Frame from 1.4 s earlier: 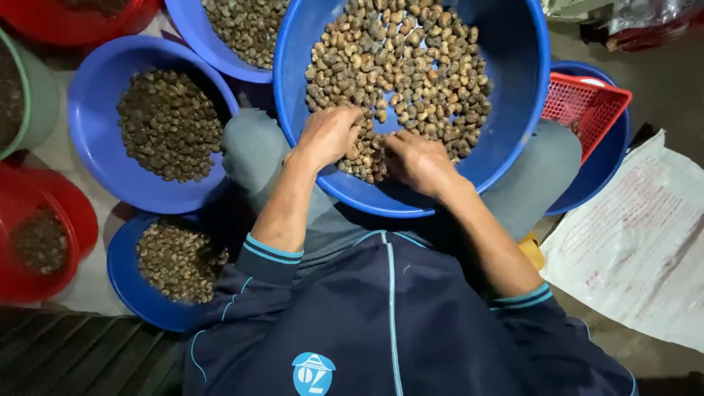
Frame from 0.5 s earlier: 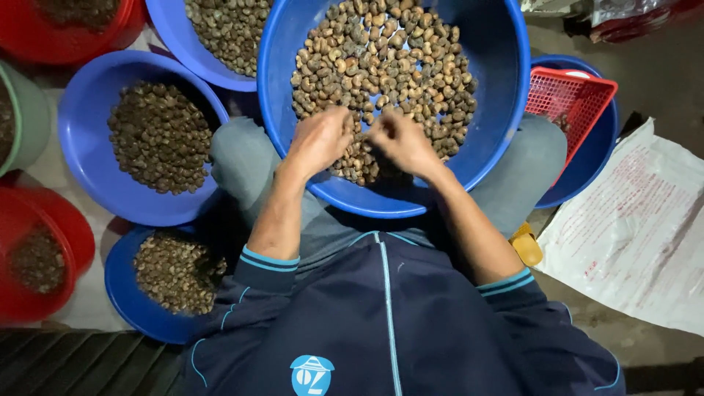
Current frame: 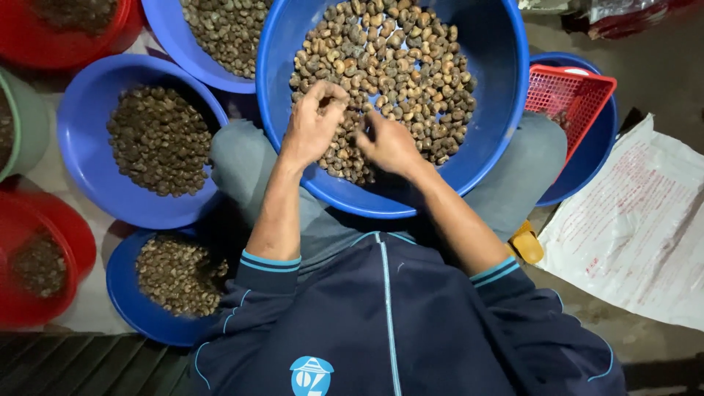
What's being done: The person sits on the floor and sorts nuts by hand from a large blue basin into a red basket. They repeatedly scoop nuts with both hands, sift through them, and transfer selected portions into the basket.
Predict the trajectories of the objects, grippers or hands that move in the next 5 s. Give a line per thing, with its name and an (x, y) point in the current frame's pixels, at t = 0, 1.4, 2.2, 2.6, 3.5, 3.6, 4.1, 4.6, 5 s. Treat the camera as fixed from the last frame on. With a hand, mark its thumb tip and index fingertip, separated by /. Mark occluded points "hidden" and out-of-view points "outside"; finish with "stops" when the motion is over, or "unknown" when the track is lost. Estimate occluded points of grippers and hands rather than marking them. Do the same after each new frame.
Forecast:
left hand: (338, 107)/(343, 102) (357, 105)/(359, 106) (351, 126)/(353, 114) (345, 128)/(347, 115) (355, 105)/(365, 105) (349, 99)/(363, 103) (366, 128)/(361, 125) (361, 127)/(355, 122) (374, 103)/(372, 106)
right hand: (363, 137)/(367, 130) (388, 144)/(397, 136) (385, 155)/(394, 141) (384, 141)/(390, 134) (388, 135)/(394, 119) (387, 141)/(390, 125) (388, 138)/(391, 130) (397, 104)/(393, 110) (392, 106)/(396, 125)

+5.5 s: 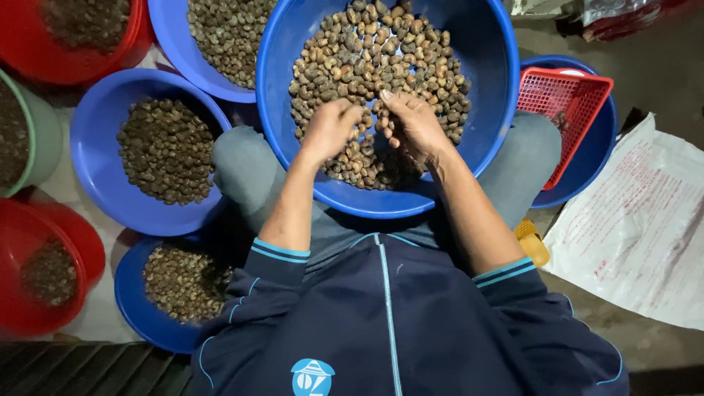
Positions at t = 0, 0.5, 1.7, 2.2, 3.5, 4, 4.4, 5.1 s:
handful of brown nuts: (396, 126) (396, 123) hidden hidden hidden hidden (429, 112) (413, 125)
left hand: (358, 110)/(357, 121) (360, 138)/(359, 129) (364, 131)/(359, 128) (360, 134)/(360, 122) (355, 98)/(356, 100) (362, 103)/(363, 119) (368, 138)/(361, 140) (366, 152)/(365, 131)
right hand: (387, 92)/(389, 111) (387, 95)/(383, 97) (370, 149)/(381, 140) (369, 150)/(379, 141) (375, 157)/(378, 138) (374, 130)/(386, 128) (435, 85)/(424, 95) (404, 92)/(406, 106)

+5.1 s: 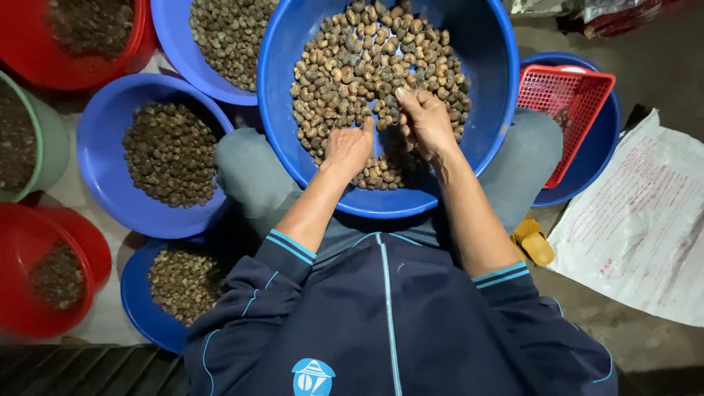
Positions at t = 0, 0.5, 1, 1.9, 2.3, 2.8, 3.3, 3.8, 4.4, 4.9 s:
handful of brown nuts: (411, 123) hidden hidden (401, 120) (400, 118) (372, 137) (368, 134) (363, 133) (616, 138) (556, 135)
left hand: (366, 151)/(364, 130) (366, 143)/(363, 126) (351, 101)/(364, 105) (354, 147)/(355, 141) (352, 149)/(355, 134) (383, 114)/(374, 108) (371, 116)/(378, 109) (325, 94)/(339, 96) (337, 99)/(341, 100) (330, 102)/(332, 101)
right hand: (401, 91)/(403, 105) (383, 129)/(391, 120) (388, 134)/(386, 127) (392, 95)/(387, 94) (402, 85)/(390, 104) (383, 93)/(359, 116) (383, 90)/(359, 110) (374, 96)/(357, 110) (652, 121)/(632, 117) (623, 144)/(617, 138)

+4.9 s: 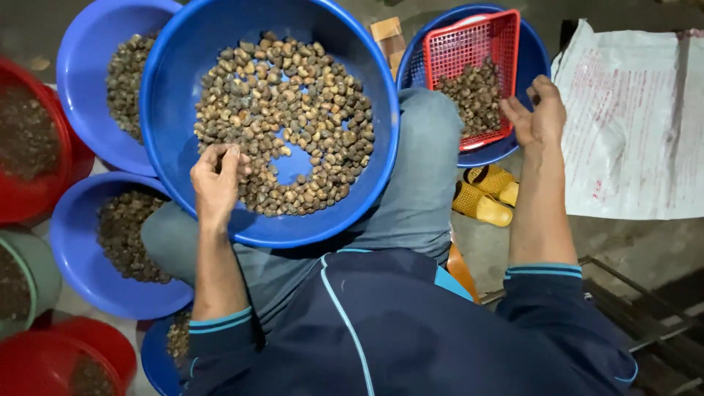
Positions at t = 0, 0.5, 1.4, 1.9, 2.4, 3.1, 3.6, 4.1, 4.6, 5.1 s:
left hand: (233, 151)/(238, 148) (264, 175)/(262, 168) (281, 189)/(285, 177) (280, 178)/(272, 164) (276, 169)/(274, 162) (280, 174)/(285, 155) (254, 156)/(261, 149) (273, 162)/(266, 151) (240, 154)/(248, 153) (240, 155)/(248, 152)
right hand: (539, 81)/(536, 75) (385, 91)/(377, 78) (301, 183)/(303, 171) (283, 158)/(288, 156) (317, 181)/(318, 164) (284, 154)/(286, 155) (285, 145)/(295, 152) (305, 169)/(301, 154) (278, 157)/(277, 153) (282, 157)/(289, 160)

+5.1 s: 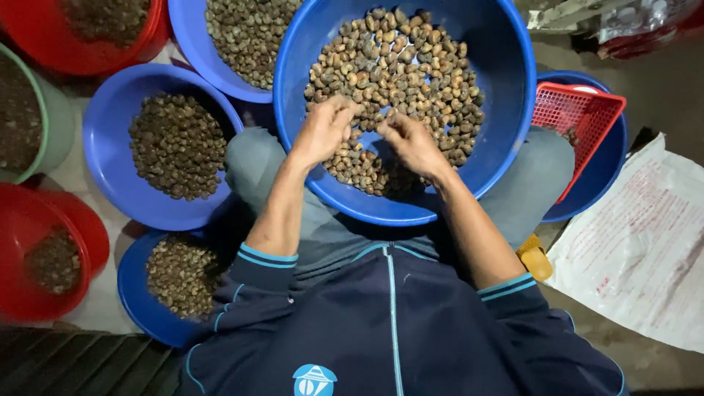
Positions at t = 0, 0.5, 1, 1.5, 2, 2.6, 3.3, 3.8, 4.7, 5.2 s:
handful of brown nuts: (397, 148) (392, 151) (388, 155) hidden hidden hidden (401, 140) (403, 130) (396, 136) (392, 139)
left hand: (349, 110)/(353, 111) (347, 133)/(341, 119) (356, 106)/(354, 113) (350, 103)/(345, 117) (343, 131)/(345, 131) (354, 129)/(352, 128) (353, 98)/(360, 112) (348, 132)/(351, 116) (361, 102)/(360, 115) (358, 132)/(357, 117)
right hand: (384, 130)/(385, 135) (375, 166)/(380, 155) (379, 139)/(373, 138) (360, 134)/(368, 137) (372, 145)/(374, 138) (366, 157)/(372, 146) (385, 116)/(383, 118) (399, 97)/(395, 121) (382, 122)/(390, 143) (383, 115)/(386, 122)

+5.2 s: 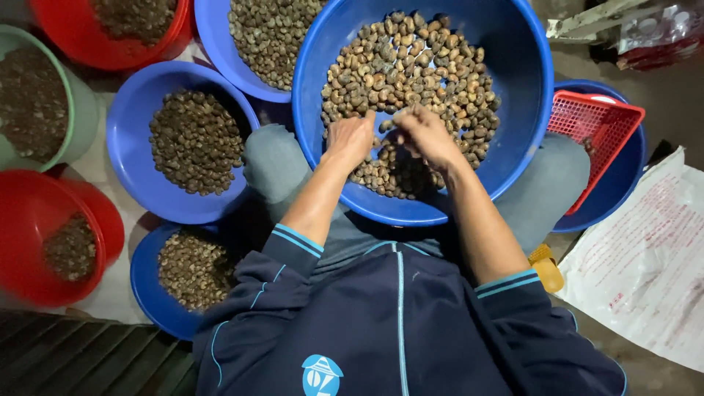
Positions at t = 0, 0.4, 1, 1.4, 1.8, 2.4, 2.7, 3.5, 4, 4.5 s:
handful of brown nuts: (405, 140) (413, 130) (418, 129) (421, 129) (394, 139) (421, 121) (578, 119) (575, 162) hidden hidden
left hand: (371, 132)/(370, 117) (370, 136)/(367, 120) (375, 138)/(364, 122) (388, 131)/(375, 127) (404, 122)/(400, 121) (375, 95)/(378, 99) (379, 105)/(382, 104) (387, 114)/(383, 114) (389, 139)/(389, 135) (399, 147)/(399, 140)
right hand: (397, 116)/(400, 123) (405, 105)/(411, 116) (387, 143)/(396, 133) (411, 101)/(411, 112) (395, 104)/(387, 115) (441, 86)/(416, 90) (618, 94)/(591, 83) (628, 159)/(617, 151) (488, 131)/(494, 116) (437, 147)/(439, 140)

